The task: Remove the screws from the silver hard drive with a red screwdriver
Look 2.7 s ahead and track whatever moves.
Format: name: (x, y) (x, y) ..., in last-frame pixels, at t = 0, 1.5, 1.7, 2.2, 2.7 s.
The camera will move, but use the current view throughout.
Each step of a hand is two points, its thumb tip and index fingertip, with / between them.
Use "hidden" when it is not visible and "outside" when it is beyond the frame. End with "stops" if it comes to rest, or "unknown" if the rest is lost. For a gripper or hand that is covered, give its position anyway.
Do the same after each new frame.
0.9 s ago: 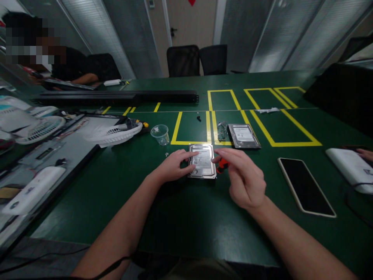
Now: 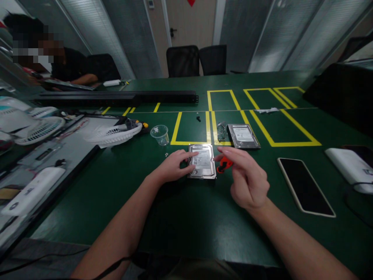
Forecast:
right hand: (232, 167)/(223, 153) (224, 170)/(229, 154) (224, 170)/(225, 155) (231, 168)/(225, 154) (227, 169)/(231, 156)

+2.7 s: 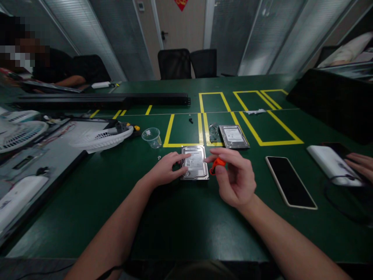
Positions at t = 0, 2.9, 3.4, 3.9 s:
right hand: (217, 170)/(218, 157) (216, 170)/(219, 159) (225, 172)/(214, 157) (217, 170)/(214, 157)

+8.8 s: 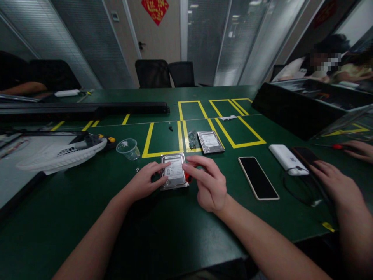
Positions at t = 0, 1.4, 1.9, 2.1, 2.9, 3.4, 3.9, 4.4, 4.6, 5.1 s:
right hand: (199, 175)/(183, 167) (191, 178)/(183, 168) (191, 181)/(180, 168) (190, 182)/(179, 168) (194, 181)/(182, 167) (195, 181)/(179, 169) (189, 179)/(180, 170) (187, 178)/(183, 169) (186, 180)/(181, 170) (192, 182)/(182, 170)

